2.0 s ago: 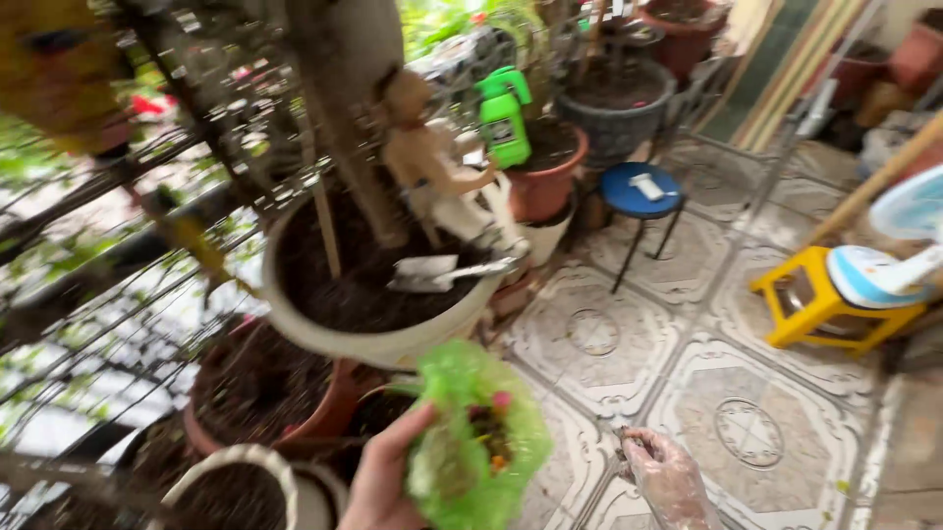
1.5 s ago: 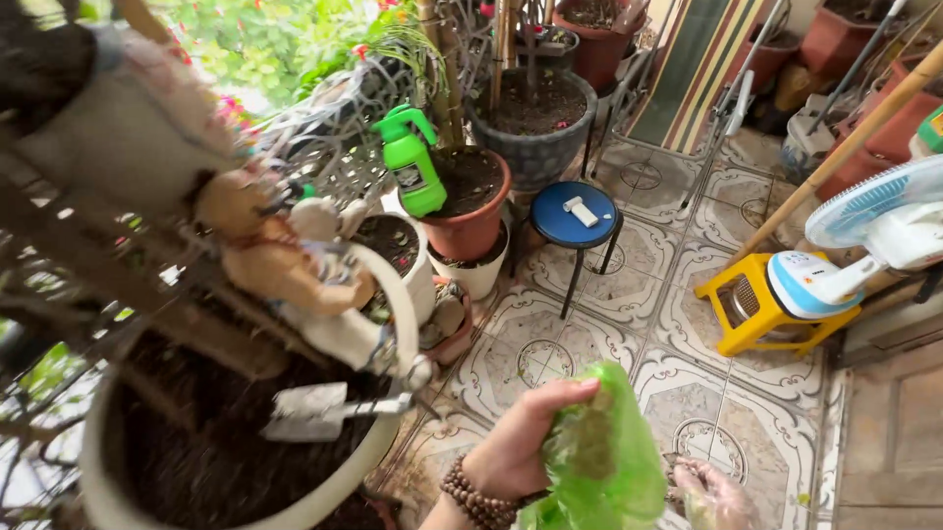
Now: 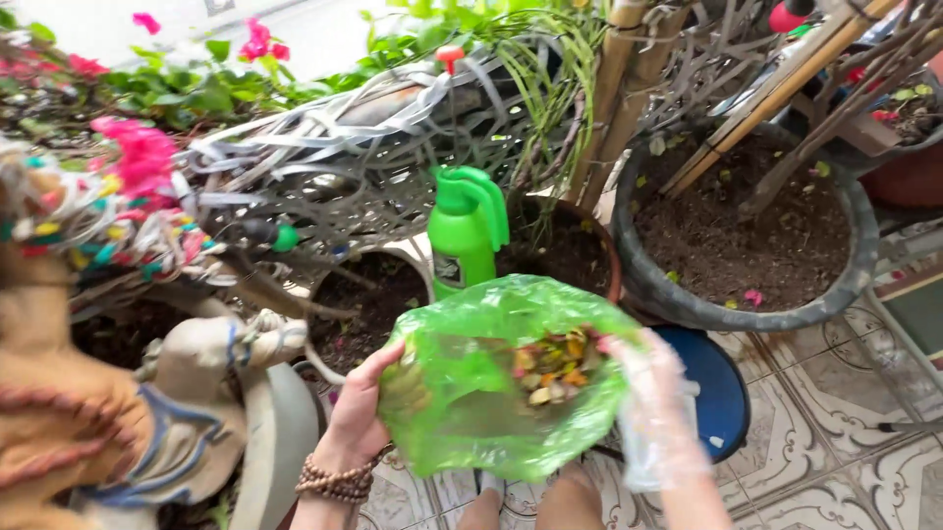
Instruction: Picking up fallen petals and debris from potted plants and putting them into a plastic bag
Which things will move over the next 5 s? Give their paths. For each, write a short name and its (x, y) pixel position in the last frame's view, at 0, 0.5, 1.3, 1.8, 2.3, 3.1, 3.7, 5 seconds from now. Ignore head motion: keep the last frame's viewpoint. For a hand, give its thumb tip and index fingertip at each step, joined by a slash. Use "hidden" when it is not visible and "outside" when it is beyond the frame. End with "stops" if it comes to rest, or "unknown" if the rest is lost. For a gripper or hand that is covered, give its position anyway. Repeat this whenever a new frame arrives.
green plastic bag: (508, 375) (712, 259) (718, 254) stops
left hand: (406, 344)/(413, 353) (640, 190)/(631, 201) (534, 321)/(533, 317) (455, 372)/(459, 370) (481, 355)/(486, 354) (485, 351)/(489, 351) (496, 349)/(500, 349) (527, 323)/(529, 325)
right hand: (603, 341)/(605, 323) (852, 225)/(856, 218) (639, 250)/(635, 229) (588, 234)/(577, 231) (572, 233)/(565, 231) (605, 223)/(612, 222) (576, 232)/(568, 233) (739, 254)/(732, 257)

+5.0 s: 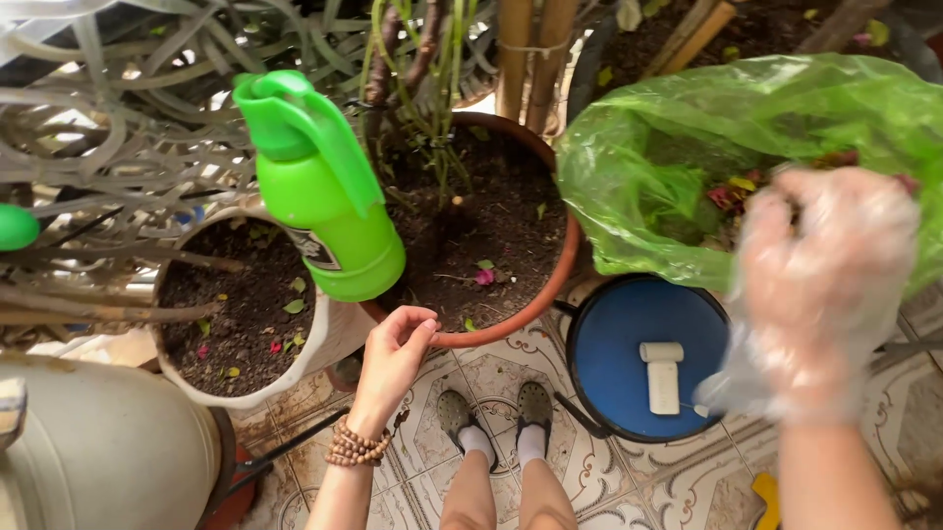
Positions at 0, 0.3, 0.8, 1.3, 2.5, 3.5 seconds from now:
pink petal: (485, 277) (485, 277) (452, 317) (468, 283) hidden hidden
left hand: (432, 321)/(438, 321) (411, 335)/(418, 326) (386, 351)/(392, 343) (388, 358)/(393, 349) (402, 339)/(410, 338) (355, 361)/(362, 355)
right hand: (770, 199)/(756, 204) (494, 284)/(491, 262) (459, 311)/(462, 318) (471, 292)/(473, 300) (765, 161)/(772, 191) (505, 182)/(495, 145)

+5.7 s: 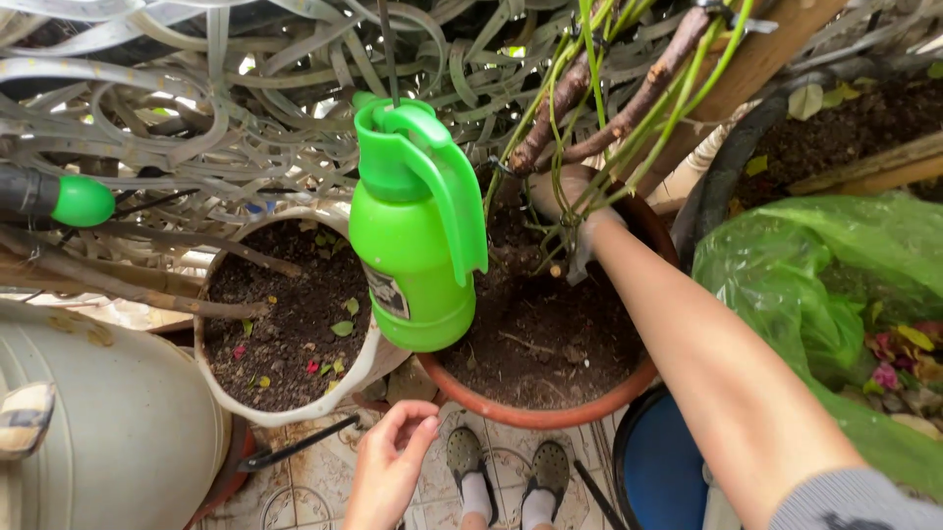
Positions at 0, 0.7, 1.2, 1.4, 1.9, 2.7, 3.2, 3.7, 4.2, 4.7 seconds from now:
green plastic bag: (832, 302) (832, 302) outside outside (900, 314) (830, 293) (755, 264) (755, 264) (755, 264) hidden
left hand: (432, 423)/(439, 419) (516, 417)/(522, 409) (531, 441)/(537, 439) (505, 444)/(513, 442) (696, 408)/(671, 380) (646, 321)/(587, 283) (488, 466)/(490, 460) (263, 473)/(270, 457) outside/(255, 522) (265, 506)/(276, 494)
right hand: (533, 182)/(534, 187) (844, 422)/(870, 386) outside outside (775, 363)/(799, 313) (889, 374)/(897, 324) (895, 352)/(875, 330) (312, 405)/(305, 382) (304, 381)/(290, 377) (332, 381)/(323, 370)

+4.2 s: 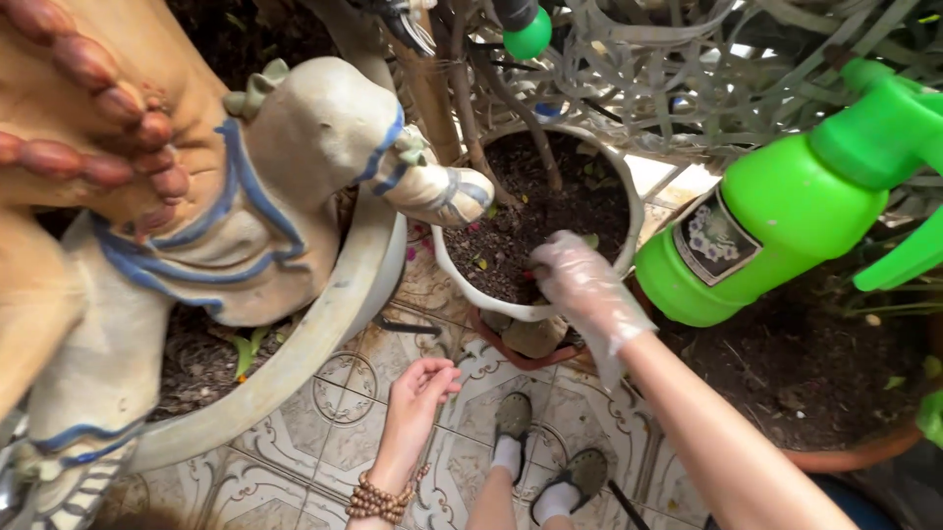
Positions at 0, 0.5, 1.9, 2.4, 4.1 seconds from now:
green plastic bag: (931, 417) hidden outside outside outside
left hand: (452, 370)/(456, 366) (478, 359)/(482, 354) (687, 384)/(684, 381) (844, 474)/(836, 464) (600, 380)/(599, 372)
right hand: (550, 276)/(534, 266) (578, 290)/(564, 277) outside outside unknown

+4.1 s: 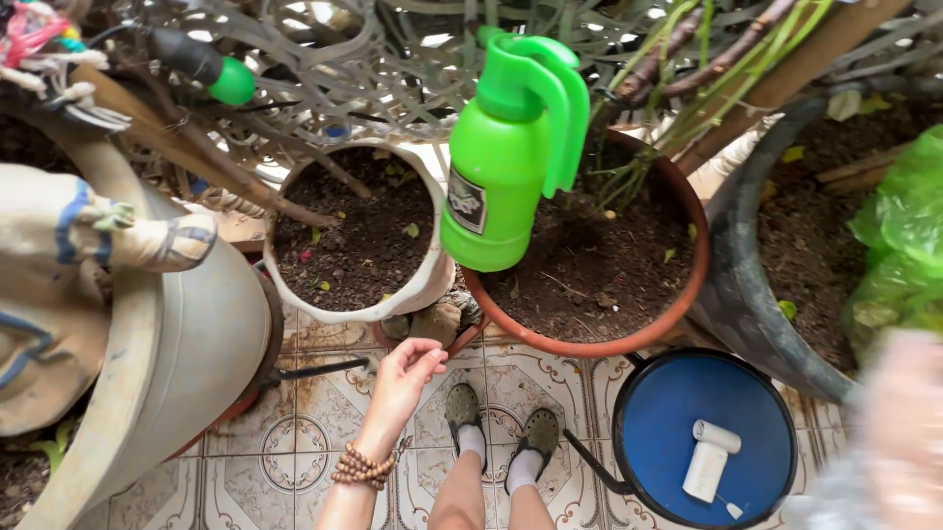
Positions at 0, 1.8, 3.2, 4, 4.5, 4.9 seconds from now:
left hand: (438, 351)/(441, 345) (308, 367)/(318, 364) (299, 368)/(308, 365) (305, 378)/(314, 374) (312, 369)/(320, 367) (314, 364)/(323, 362)

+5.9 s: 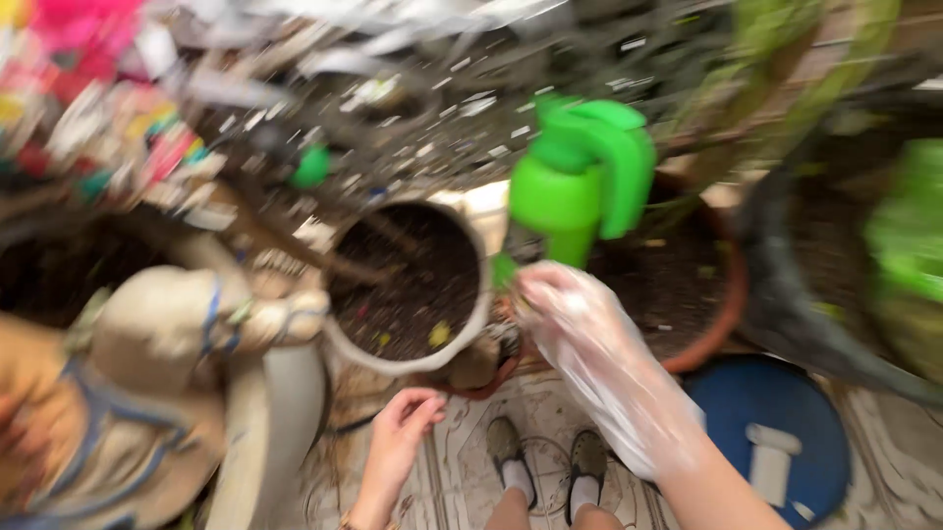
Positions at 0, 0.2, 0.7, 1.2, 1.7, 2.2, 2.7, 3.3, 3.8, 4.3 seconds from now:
yellow-green fallen leaf: (439, 334) (439, 334) (439, 334) (439, 334) (439, 334) (432, 345) (464, 333) (520, 312) hidden hidden
left hand: (435, 401)/(438, 397) (472, 380)/(478, 377) (708, 351)/(706, 352) (687, 370)/(683, 367) (469, 419)/(469, 406) (349, 517)/(357, 504) (337, 505)/(346, 493) (424, 442)/(429, 435) (595, 385)/(594, 379) (596, 395)/(595, 388)
right hand: (529, 288)/(524, 278) (864, 307)/(852, 286) outside outside (652, 338)/(624, 327) (440, 341)/(436, 338) (391, 349)/(394, 355) (537, 319)/(555, 323) outside outside

